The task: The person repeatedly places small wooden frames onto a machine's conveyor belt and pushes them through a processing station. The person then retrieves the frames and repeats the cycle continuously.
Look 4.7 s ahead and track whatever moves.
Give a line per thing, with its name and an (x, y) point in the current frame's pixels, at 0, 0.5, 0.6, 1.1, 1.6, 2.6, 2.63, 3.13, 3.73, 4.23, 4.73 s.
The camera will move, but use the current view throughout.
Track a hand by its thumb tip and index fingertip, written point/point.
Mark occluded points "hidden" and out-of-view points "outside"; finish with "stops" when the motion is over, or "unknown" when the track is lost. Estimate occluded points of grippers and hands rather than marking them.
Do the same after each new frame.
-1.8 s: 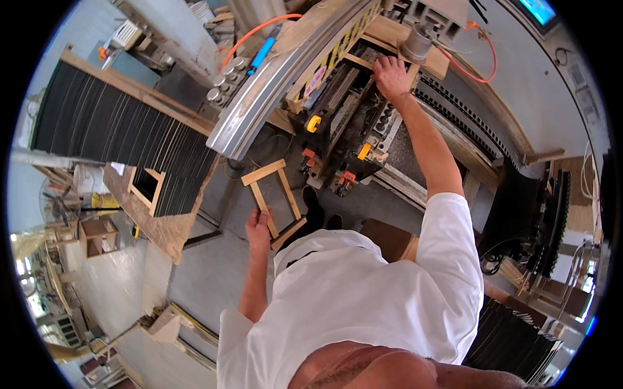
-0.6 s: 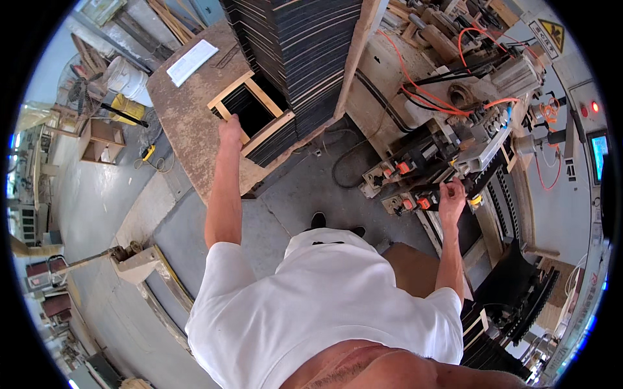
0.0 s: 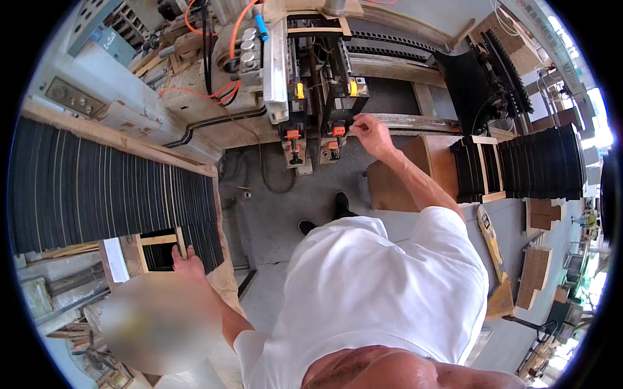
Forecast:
small wooden frame: (317, 24) (317, 24) (317, 24) (317, 24) (317, 24) (317, 24) (317, 24) (317, 24) (324, 36) (320, 48) (325, 109)
small wooden frame: (489, 168) (489, 168) (489, 168) (489, 168) (489, 168) (489, 160) (487, 163) (483, 119) (343, 36) (325, 31) (311, 25)
left hand: (188, 247)/(174, 245) (217, 230)/(206, 228) (250, 221)/(243, 217) (302, 231)/(306, 234) (302, 230)/(301, 229) (335, 113)/(333, 108) (338, 106)/(336, 101) (312, 37)/(311, 45) (320, 65)/(318, 60) (316, 71)/(314, 67) (319, 143)/(316, 134)
right hand: (352, 127)/(357, 124) (389, 55)/(392, 52) (380, 42)/(383, 38) (358, 19)/(358, 12) (355, 19)/(355, 13) (472, 155)/(479, 151) (475, 165)/(481, 162) (478, 135)/(482, 131) (350, 54)/(349, 48) (331, 48)/(329, 41) (317, 40)/(313, 34)

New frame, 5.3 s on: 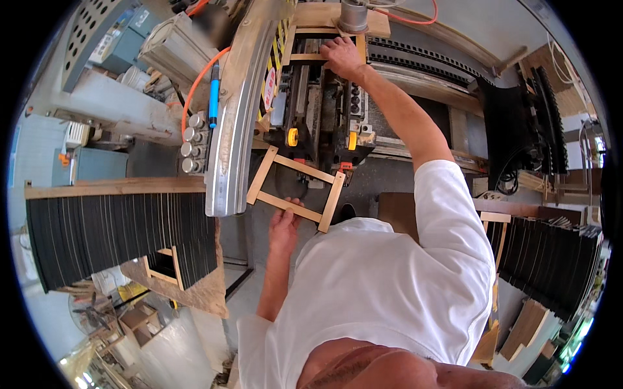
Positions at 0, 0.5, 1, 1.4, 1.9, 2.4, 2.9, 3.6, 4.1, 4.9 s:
small wooden frame: (296, 188) (304, 204) (302, 207) (289, 218) (200, 289) (165, 259) (161, 267) stops
small wooden frame: (325, 47) (324, 45) (320, 43) (319, 42) (313, 45) (332, 54) (332, 54) (332, 54) (332, 54) (326, 65)
small wooden frame: (493, 240) (493, 240) (493, 240) (493, 240) (493, 240) (493, 240) (493, 240) (486, 245) (500, 241) (414, 105)
left hand: (290, 209)/(290, 199) (300, 218)/(300, 212) (303, 217)/(303, 211) (293, 223)/(293, 218) (210, 302)/(207, 294) (164, 272)/(168, 267) (199, 258)/(185, 253) (321, 212)/(319, 204) (325, 119)/(322, 115) (321, 77)/(323, 78)
right hand: (329, 64)/(324, 51) (328, 64)/(323, 48) (328, 63)/(324, 46) (333, 61)/(327, 43) (325, 61)/(328, 42) (301, 160)/(304, 153) (349, 198)/(353, 191) (476, 247)/(480, 244) (492, 250)/(497, 245) (412, 137)/(411, 129)

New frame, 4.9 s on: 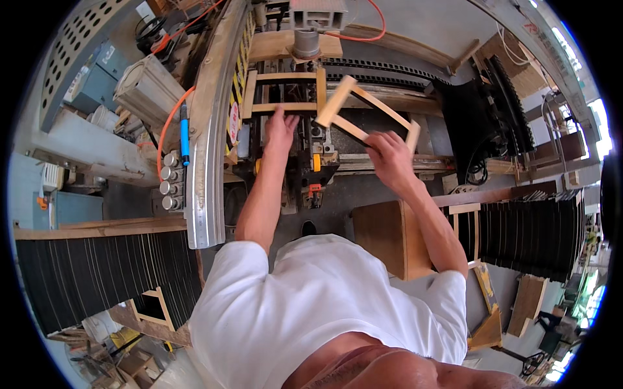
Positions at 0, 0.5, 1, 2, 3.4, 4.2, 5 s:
small wooden frame: (284, 93) (282, 108) (287, 151) (265, 228) (273, 234) (244, 269) (153, 312)
small wooden frame: (370, 119) (285, 103) (284, 74) (282, 78) (280, 73) (274, 72) (283, 82)
left hand: (280, 105)/(283, 106) (285, 131)/(286, 124) (283, 176)/(280, 166) (262, 249)/(259, 238) (273, 244)/(272, 241) (253, 286)/(248, 279) (154, 330)/(153, 323)
right hand: (372, 150)/(369, 142) (297, 127)/(292, 117) (290, 98)/(285, 89) (288, 91)/(284, 81) (284, 90)/(276, 82) (288, 87)/(284, 76) (266, 158)/(268, 153)

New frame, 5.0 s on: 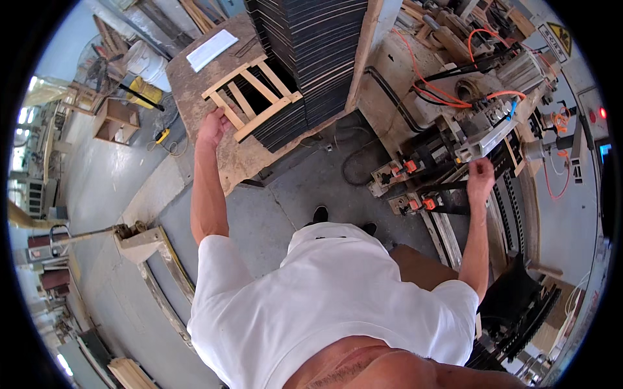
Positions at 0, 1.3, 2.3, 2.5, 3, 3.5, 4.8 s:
small wooden frame: (249, 98) (261, 93) stops
small wooden frame: (513, 151) (513, 151) (506, 142) (499, 151) (497, 158) (480, 183) (432, 181)
small wooden frame: hidden (466, 343) (516, 268) (525, 217) (505, 163) (511, 148) (511, 144)
left hand: (223, 106)/(229, 103) (416, 195)/(417, 191) (496, 137)/(489, 139) (486, 153)/(483, 154) (480, 168)/(483, 165) (450, 185)/(453, 177) (395, 183)/(396, 175)
right hand: (472, 161)/(475, 162) (464, 325)/(471, 328) (488, 283)/(494, 284) (503, 236)/(508, 235) (490, 183)/(495, 179) (497, 161)/(501, 159) (501, 155)/(505, 147)

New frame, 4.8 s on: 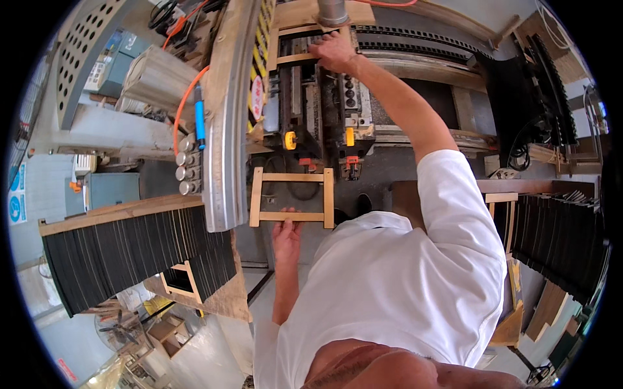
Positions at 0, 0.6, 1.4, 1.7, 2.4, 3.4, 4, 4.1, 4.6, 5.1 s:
small wooden frame: (292, 197) (307, 205) (310, 204) (306, 207) (304, 213) (298, 212) (251, 272) (225, 295) (182, 276) (176, 278)
left hand: (288, 220)/(285, 210) (301, 222)/(298, 215) (303, 218)/(300, 213) (300, 221)/(296, 216) (304, 225)/(302, 221) (303, 219)/(302, 218) (265, 281)/(260, 274) (235, 309)/(231, 303) (182, 294)/(182, 288) (201, 275)/(183, 277)
right hand: (322, 61)/(315, 51) (317, 62)/(309, 51) (333, 64)/(346, 48) (334, 55)/(350, 43) (317, 60)/(307, 51) (317, 56)/(307, 48) (320, 54)/(313, 43) (320, 53)/(316, 41) (310, 145)/(309, 138) (339, 197)/(340, 191)

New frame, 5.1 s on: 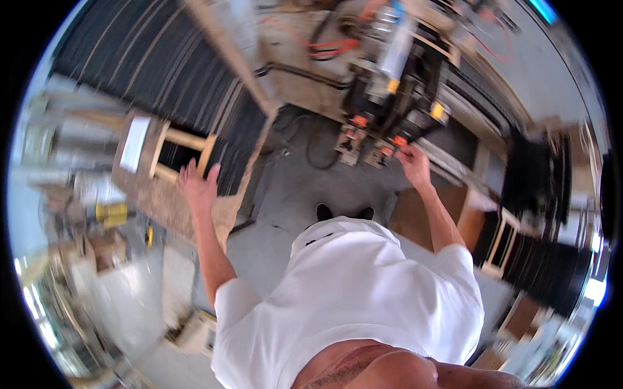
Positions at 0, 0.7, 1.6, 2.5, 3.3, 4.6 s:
small wooden frame: (435, 41) (435, 41) (435, 41) (434, 60) (428, 92) (367, 136)
small wooden frame: (501, 245) (501, 245) (509, 235) (433, 59) (424, 44) (421, 41)
left hand: (215, 167)/(191, 160) (200, 159)/(181, 150) (416, 46)/(409, 51) (418, 79)/(419, 74) (403, 119)/(397, 109) (345, 159)/(342, 154)
right hand: (398, 154)/(400, 151) (485, 194)/(489, 191) (500, 241)/(504, 239) (433, 76)/(434, 70) (425, 60)/(423, 53) (421, 50)/(420, 49)

